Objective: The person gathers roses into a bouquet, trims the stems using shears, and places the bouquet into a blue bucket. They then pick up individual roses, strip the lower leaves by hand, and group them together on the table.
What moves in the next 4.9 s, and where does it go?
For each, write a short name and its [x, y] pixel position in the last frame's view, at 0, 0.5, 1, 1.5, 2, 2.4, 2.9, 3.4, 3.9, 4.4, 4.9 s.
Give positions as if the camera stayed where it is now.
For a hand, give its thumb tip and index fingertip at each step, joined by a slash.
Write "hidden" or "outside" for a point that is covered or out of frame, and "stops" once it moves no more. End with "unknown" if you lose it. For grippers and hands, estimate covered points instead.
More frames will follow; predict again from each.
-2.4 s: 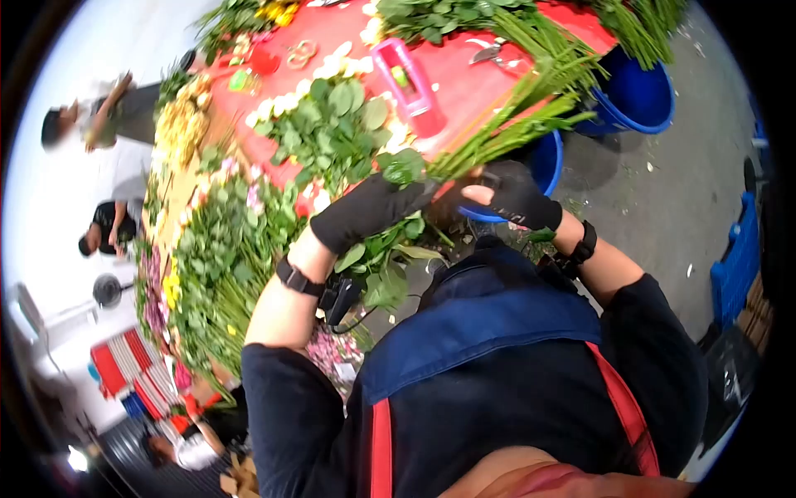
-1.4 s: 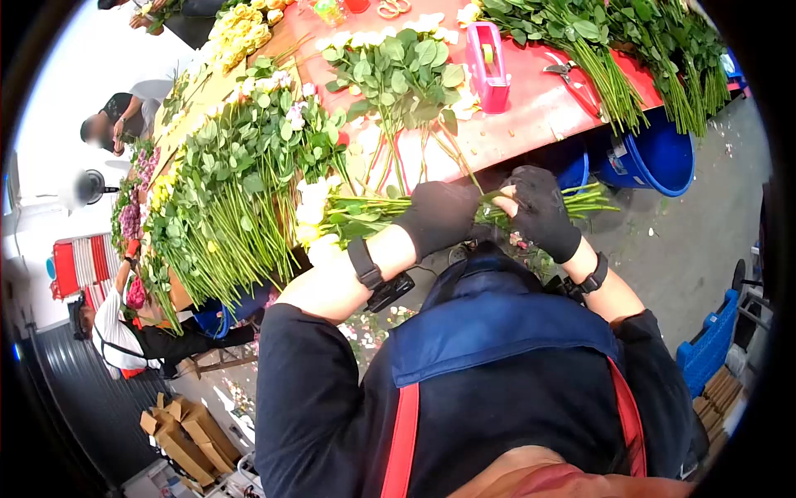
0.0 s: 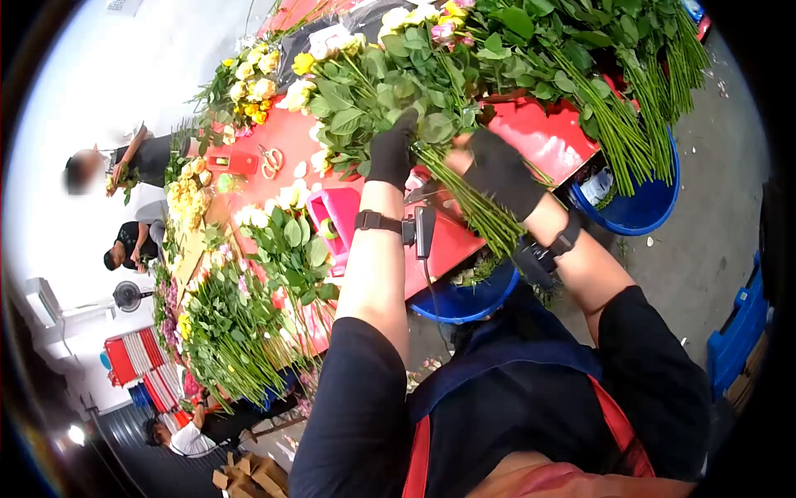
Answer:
large mixed-color rose bouquet: [404, 131] [397, 123] [368, 138] [316, 197] [366, 371] [325, 398] [325, 422] [321, 414] [313, 410] [321, 408] [321, 407]
red-handled pruning shears: [432, 194] [432, 194] [432, 194] [432, 194] [432, 194] [432, 194] [432, 194] [428, 222] [422, 419] [433, 420] [428, 409]
left hand: [411, 146]/[412, 114] [384, 126]/[391, 117] [371, 149]/[382, 142] [415, 264]/[399, 244] [409, 406]/[405, 390] [395, 420]/[393, 412] [324, 423]/[322, 411] [304, 412]/[304, 396] [303, 403]/[301, 388] [309, 407]/[309, 388] [310, 404]/[310, 386]
right hand: [455, 161]/[466, 148] [452, 146]/[461, 120] [423, 165]/[428, 137] [428, 275]/[419, 255] [427, 422]/[404, 413] [427, 424]/[412, 417] [441, 215]/[407, 192] [451, 224]/[437, 209] [429, 427]/[430, 415] [435, 424]/[440, 415] [432, 416]/[437, 407]

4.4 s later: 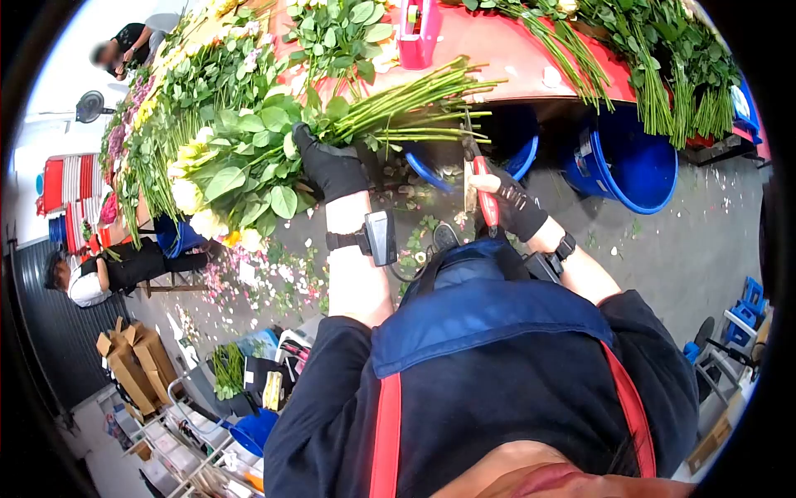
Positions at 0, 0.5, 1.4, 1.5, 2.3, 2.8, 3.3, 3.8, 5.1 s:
large mixed-color rose bouquet: [305, 143] [302, 148] [298, 153] [297, 153] [314, 141] [307, 149] [310, 151] [312, 153] [308, 165]
red-handled pruning shears: [476, 168] [466, 163] [474, 185] [466, 175] [462, 157] [464, 158] [465, 157] [456, 151] [454, 154]
left hand: [297, 128]/[309, 110] [295, 132]/[306, 115] [288, 132]/[297, 117] [287, 131]/[297, 116] [302, 129]/[313, 120] [306, 137]/[318, 130] [312, 141]/[321, 138] [325, 145]/[323, 137] [326, 155]/[318, 149]
right hand: [476, 178]/[473, 182] [466, 176]/[464, 181] [469, 198]/[469, 193] [461, 187]/[461, 186] [451, 168]/[447, 141] [455, 174]/[452, 138] [459, 178]/[456, 125] [457, 181]/[448, 152] [450, 175]/[446, 134]

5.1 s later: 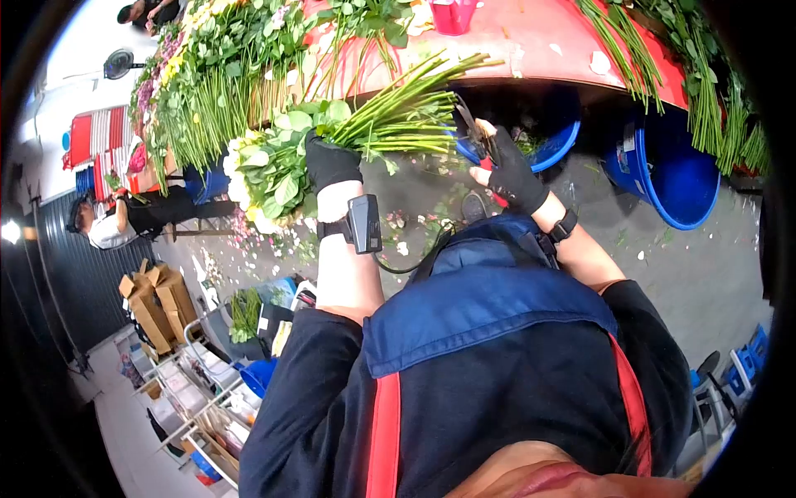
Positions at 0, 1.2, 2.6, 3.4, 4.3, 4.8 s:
large mixed-color rose bouquet: [326, 143] [318, 155] [317, 90] hidden hidden hidden
red-handled pruning shears: [481, 149] [465, 143] [564, 195] [734, 281] [746, 290] [742, 268]
left hand: [346, 134]/[337, 127] [321, 135]/[322, 136] [329, 99]/[339, 76] unknown
right hand: [474, 171]/[476, 125] [456, 164]/[454, 118] [546, 202]/[545, 163] [732, 282]/[732, 274] [747, 284]/[744, 286] [741, 267]/[738, 272]

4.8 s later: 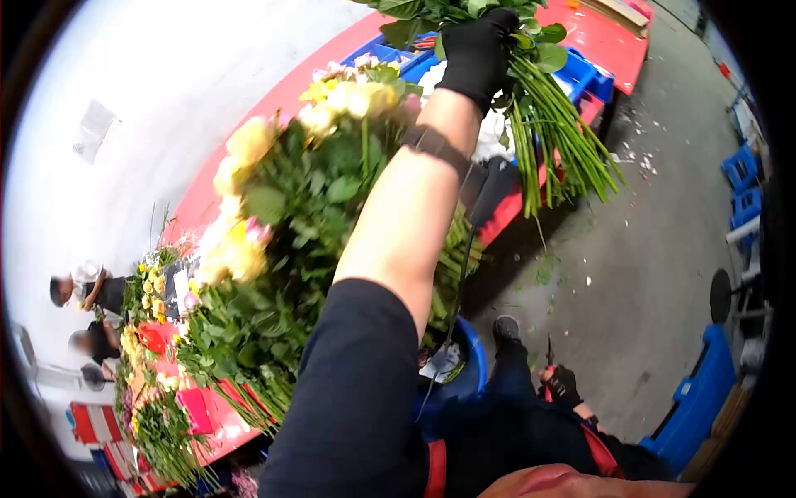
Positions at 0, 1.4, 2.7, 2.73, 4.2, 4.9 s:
large mixed-color rose bouquet: [504, 56] [228, 280] hidden hidden hidden hidden
small pink and yellow rose bouquet: [208, 370] [208, 370] [190, 408] [192, 413] outside outside
red-handled pruning shears: [549, 371] hidden [243, 425] [245, 429] [261, 478] [271, 476]
left hand: [496, 41]/[507, 21] [196, 366]/[200, 360] [232, 427]/[233, 416] [234, 431]/[234, 420] [257, 491]/[258, 488] outside
right hand: [538, 379]/[546, 381] [485, 379]/[490, 367] [246, 427]/[228, 420] [247, 429]/[229, 423] [258, 483]/[266, 481] [270, 481]/[276, 478]

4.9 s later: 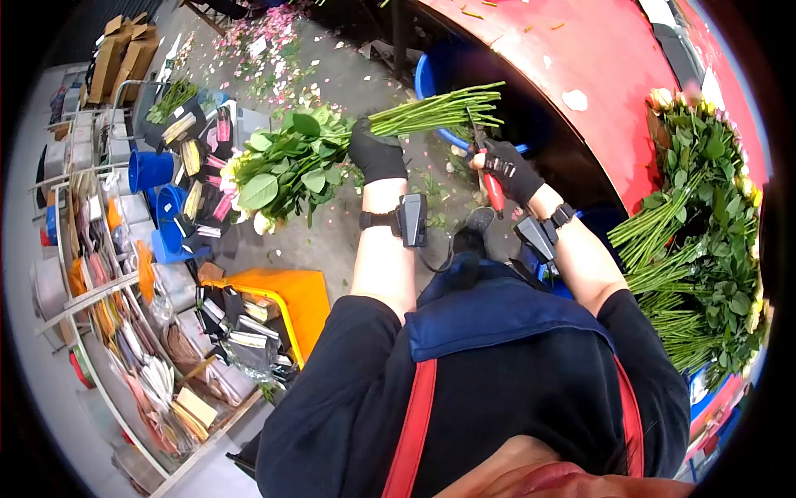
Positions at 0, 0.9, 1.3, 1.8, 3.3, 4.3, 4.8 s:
small pink and yellow rose bouquet: [338, 149] [351, 144] [364, 143] [361, 140] hidden hidden hidden
red-handled pruning shears: [485, 166] [470, 156] [477, 150] [481, 163] [634, 142] stops
left hand: [363, 117]/[368, 111] [379, 138]/[375, 128] [391, 150]/[384, 141] [390, 150]/[387, 140] [608, 125]/[606, 96] [650, 352]/[647, 337] [580, 353]/[574, 330]
right hand: [472, 164]/[474, 165] [463, 164]/[471, 159] [467, 155]/[466, 129] [474, 170]/[473, 141] [627, 163]/[633, 141] [729, 379]/[730, 382] [712, 375]/[716, 371]

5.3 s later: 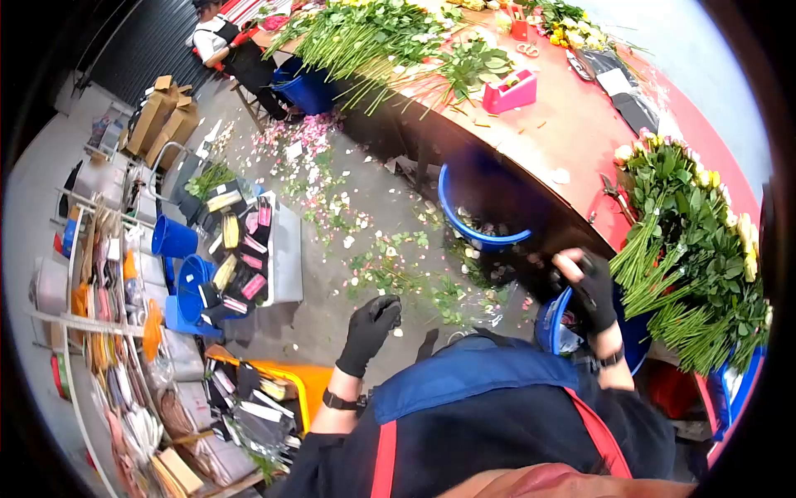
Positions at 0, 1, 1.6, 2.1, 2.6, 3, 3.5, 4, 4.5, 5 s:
bunch of white roses: hidden [450, 47] [438, 34] [376, 31] [353, 33] [334, 41] [336, 43] [341, 32] stops
bunch of pale pink roses: hidden [418, 52] [418, 52] [418, 52] [418, 52] [418, 52] [414, 57] [403, 24] [374, 36] [376, 40]
left hand: [397, 307]/[399, 301] [369, 68]/[370, 68] [383, 55]/[390, 60] [364, 47]/[370, 50] [348, 43]/[357, 43] [336, 53]/[342, 54] [337, 53]/[342, 55] [343, 40]/[350, 41] [346, 36]/[353, 38] [348, 38]/[359, 41]
right hand: [564, 263]/[561, 267] [449, 67]/[448, 70] [424, 50]/[428, 54] [354, 60]/[357, 64] [343, 69]/[348, 72] [387, 66]/[394, 70] [387, 64]/[395, 67] [373, 35]/[373, 41] [355, 45]/[357, 45] [357, 54]/[362, 53]

